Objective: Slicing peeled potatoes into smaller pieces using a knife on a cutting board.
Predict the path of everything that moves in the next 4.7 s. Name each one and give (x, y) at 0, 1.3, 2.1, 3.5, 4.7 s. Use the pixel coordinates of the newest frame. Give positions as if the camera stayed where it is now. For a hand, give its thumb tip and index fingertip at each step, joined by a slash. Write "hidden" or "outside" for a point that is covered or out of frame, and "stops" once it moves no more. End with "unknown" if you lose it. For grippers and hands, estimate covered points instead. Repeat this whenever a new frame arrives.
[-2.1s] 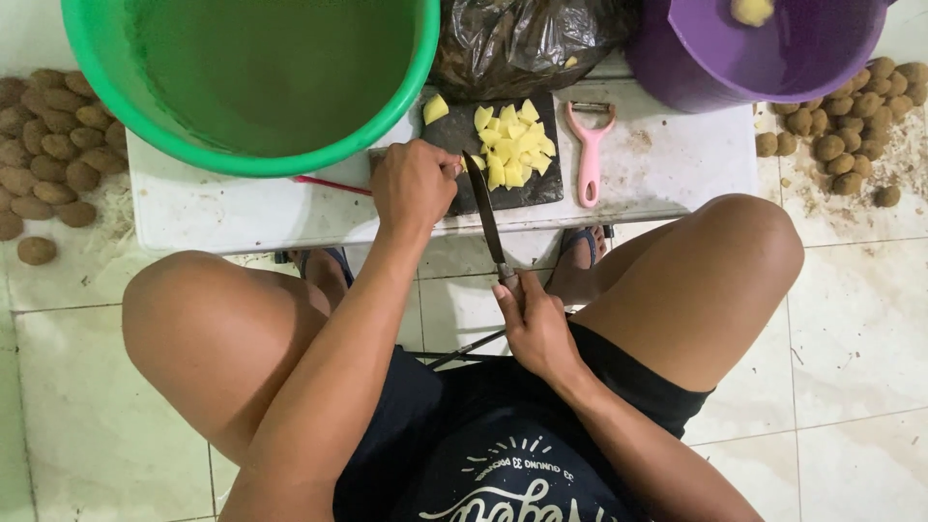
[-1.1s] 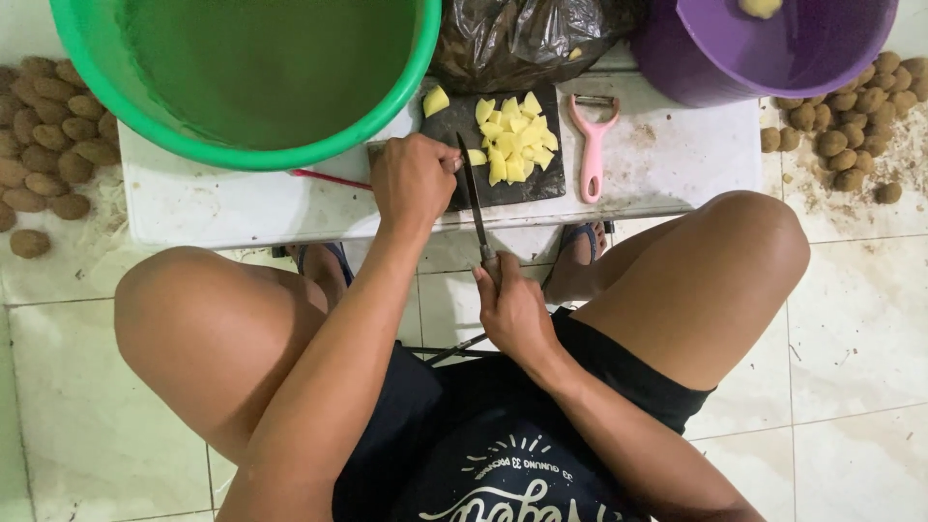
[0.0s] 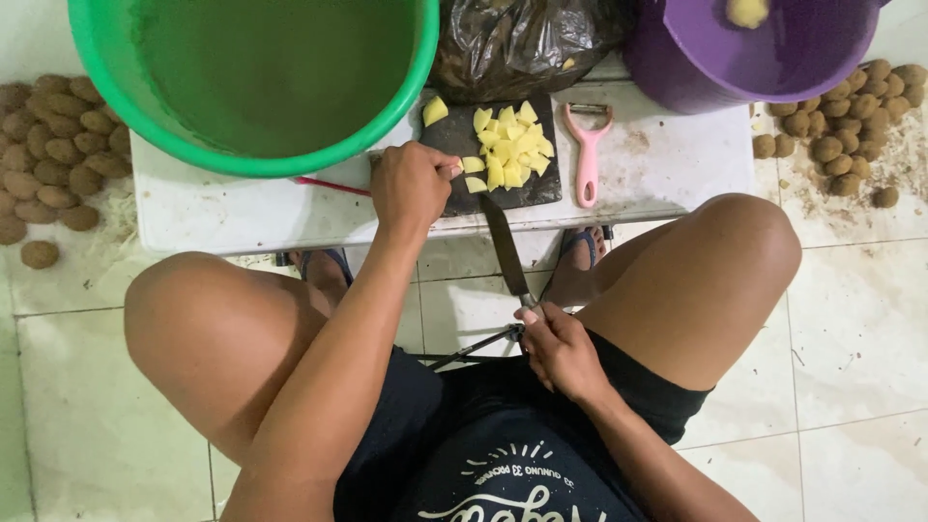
kitchen knife with wooden handle: (515, 276) (481, 235) (501, 252) (486, 233) (479, 230)
right hand: (530, 307)/(522, 329) (476, 277)/(491, 283) (510, 295)/(508, 323) (487, 278)/(495, 285) (475, 272)/(490, 272)

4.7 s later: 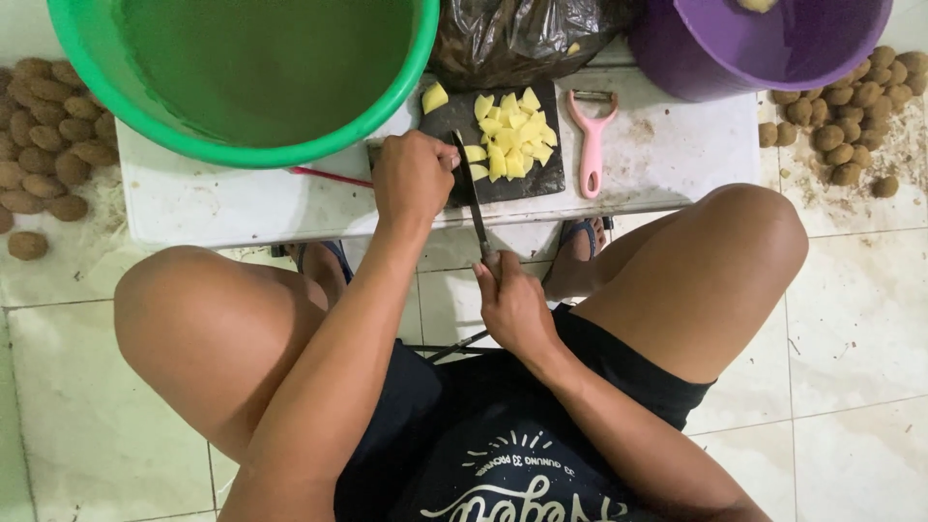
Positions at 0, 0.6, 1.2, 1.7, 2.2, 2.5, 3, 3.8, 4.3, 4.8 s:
kitchen knife with wooden handle: (478, 223) (503, 258) (486, 228) (482, 225) (485, 229) (496, 244) (498, 245) (500, 245) (494, 233) (483, 226)
left hand: (446, 160)/(453, 152) (446, 161)/(450, 155) (443, 156)/(446, 167) (436, 154)/(439, 174) (442, 161)/(448, 157) (445, 157)/(450, 150) (445, 160)/(452, 155) (442, 159)/(449, 154) (442, 160)/(446, 155) (442, 154)/(444, 160)
right hand: (475, 266)/(490, 266) (522, 287)/(502, 302) (488, 279)/(500, 271) (482, 275)/(496, 267) (489, 274)/(499, 277) (512, 276)/(496, 297) (506, 292)/(510, 307) (511, 290)/(519, 308) (502, 283)/(513, 299) (484, 276)/(498, 270)

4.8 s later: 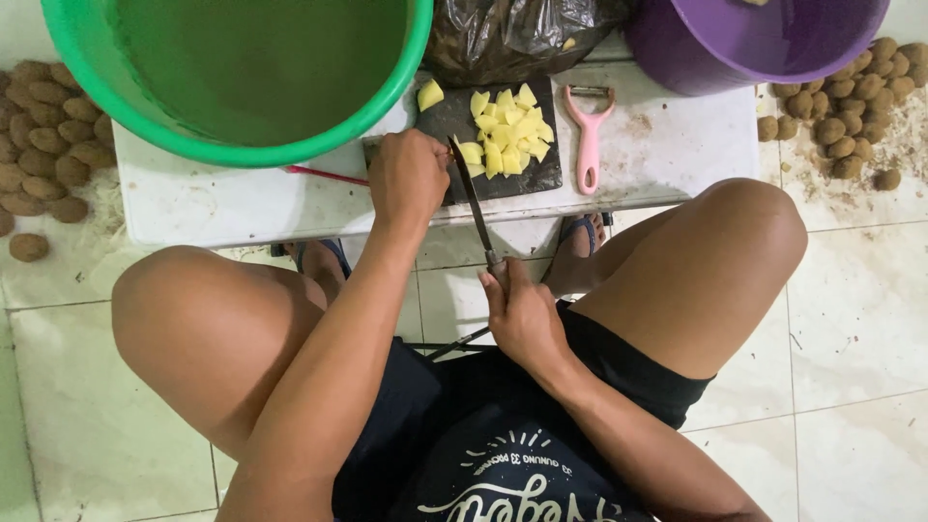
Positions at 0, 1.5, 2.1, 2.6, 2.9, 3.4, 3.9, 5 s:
left hand: (440, 155)/(442, 161) (442, 160)/(448, 162) (446, 159)/(443, 165) (443, 163)/(440, 165) (441, 155)/(435, 167) (447, 158)/(439, 171) (440, 155)/(438, 176) (437, 158)/(436, 180)
right hand: (483, 276)/(497, 271) (505, 276)/(512, 298) (500, 277)/(507, 270) (493, 275)/(501, 276) (485, 272)/(498, 267) (494, 275)/(502, 289) (500, 274)/(506, 297) (480, 272)/(494, 271)

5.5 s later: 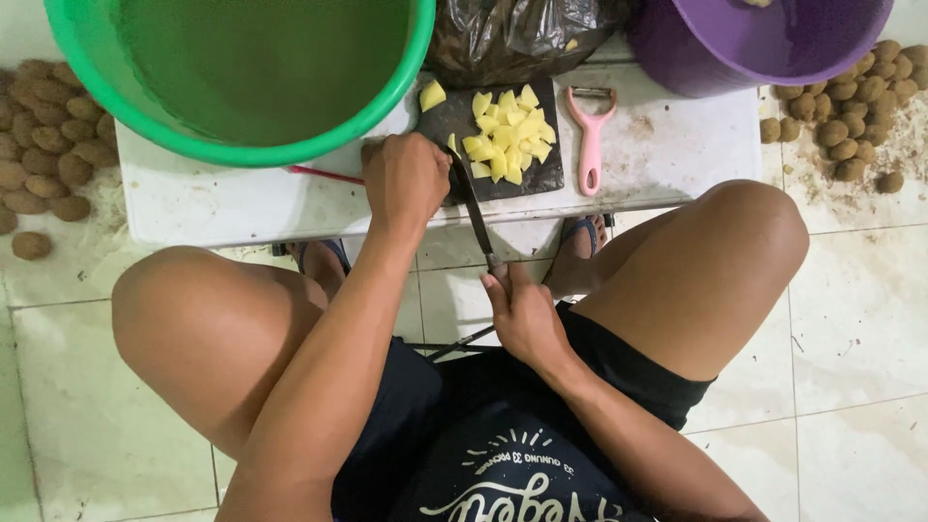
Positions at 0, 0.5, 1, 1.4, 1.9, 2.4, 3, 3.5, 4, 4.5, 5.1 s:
kitchen knife with wooden handle: (481, 233) (484, 237) (481, 232) (478, 230) (497, 244) (493, 226) (491, 236) (499, 231) (488, 226) stops
peeled potato wedge: (432, 96) (432, 96) (432, 96) (432, 96) (432, 96) (432, 96) (447, 109) (459, 156) stops
left hand: (440, 159)/(436, 164) (428, 151)/(426, 186) (435, 153)/(431, 180) (435, 163)/(436, 167) (434, 150)/(439, 166) (421, 158)/(429, 155) (449, 132)/(443, 101) (454, 166)/(453, 165) (460, 162)/(446, 165) (462, 153)/(439, 163) (458, 148)/(437, 163)
right hand: (485, 276)/(497, 287) (490, 283)/(498, 291) (483, 280)/(494, 275) (478, 270)/(491, 269) (507, 290)/(512, 307) (498, 273)/(511, 267) (497, 280)/(508, 269) (503, 272)/(515, 260) (490, 273)/(505, 260) stops

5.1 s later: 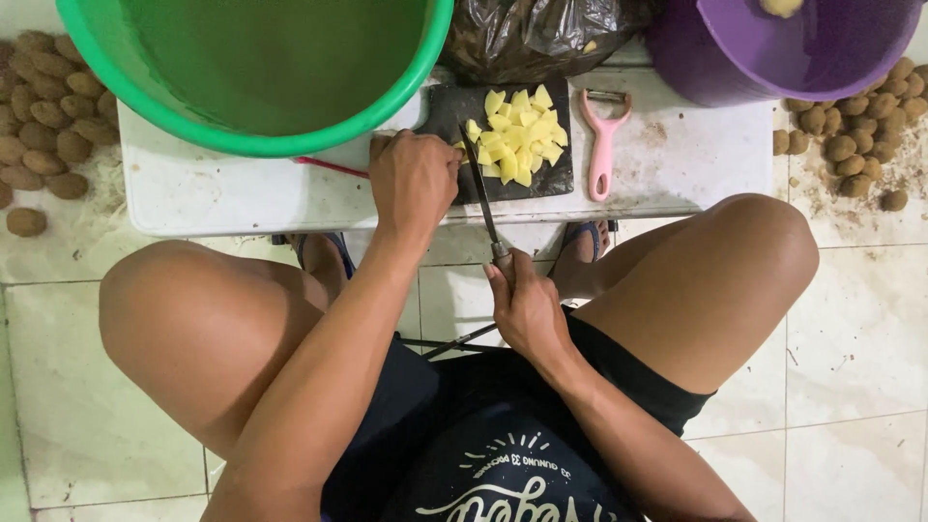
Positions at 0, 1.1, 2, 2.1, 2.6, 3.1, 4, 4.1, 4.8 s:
kitchen knife with wooden handle: (489, 219) (505, 246) (495, 233) (495, 232) (487, 225) (498, 239) (511, 236) (509, 235) (495, 231)
left hand: (464, 145)/(442, 160) (443, 159)/(453, 151) (447, 159)/(454, 163) (449, 158)/(453, 162) (450, 157)/(453, 167) (450, 166)/(449, 150) (456, 176)/(458, 163) (454, 175)/(456, 163) (452, 162)/(458, 156)
right hand: (488, 267)/(502, 257) (516, 294)/(523, 312) (497, 279)/(507, 268) (496, 281)/(508, 268) (486, 266)/(498, 260) (503, 285)/(514, 292) (516, 282)/(522, 277) (516, 280)/(520, 276) (497, 277)/(508, 266)

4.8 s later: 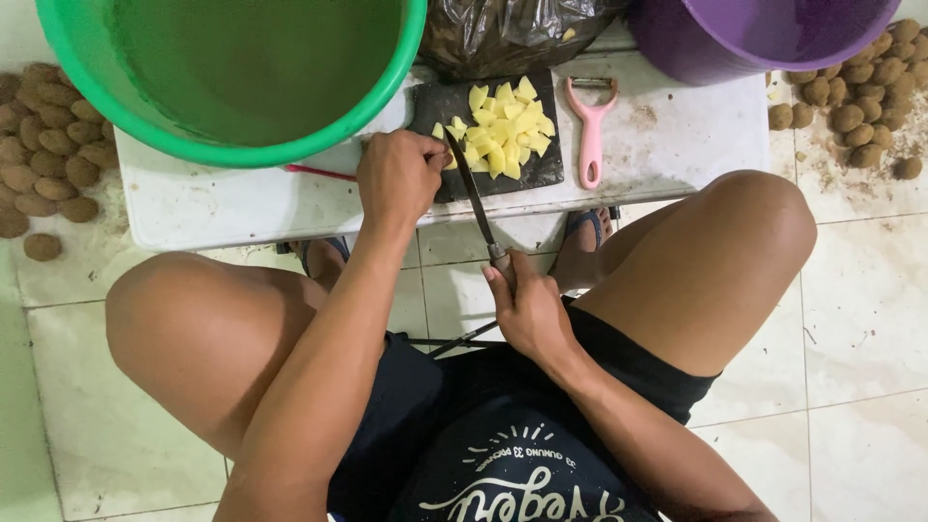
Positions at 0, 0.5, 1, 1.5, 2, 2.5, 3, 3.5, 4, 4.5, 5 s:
kitchen knife with wooden handle: (484, 223) (477, 211) (475, 226) (499, 250) (490, 235) (478, 216) (496, 219) (498, 244) (507, 203) (510, 210) (514, 212)
left hand: (438, 158)/(444, 151) (434, 154)/(442, 145) (436, 155)/(442, 147) (432, 160)/(440, 156) (435, 166)/(439, 162) (433, 169)/(437, 166) (437, 167)/(440, 160) (441, 166)/(445, 154) (445, 161)/(460, 148) (466, 166)/(477, 140) (479, 153)/(484, 142)
right hand: (489, 269)/(501, 258) (481, 260)/(493, 256) (476, 270)/(487, 276) (510, 292)/(518, 321) (498, 279)/(509, 293) (487, 257)/(497, 253) (504, 264)/(510, 279) (524, 269)/(497, 285) (510, 244)/(508, 250) (524, 246)/(502, 250) (547, 244)/(500, 254)

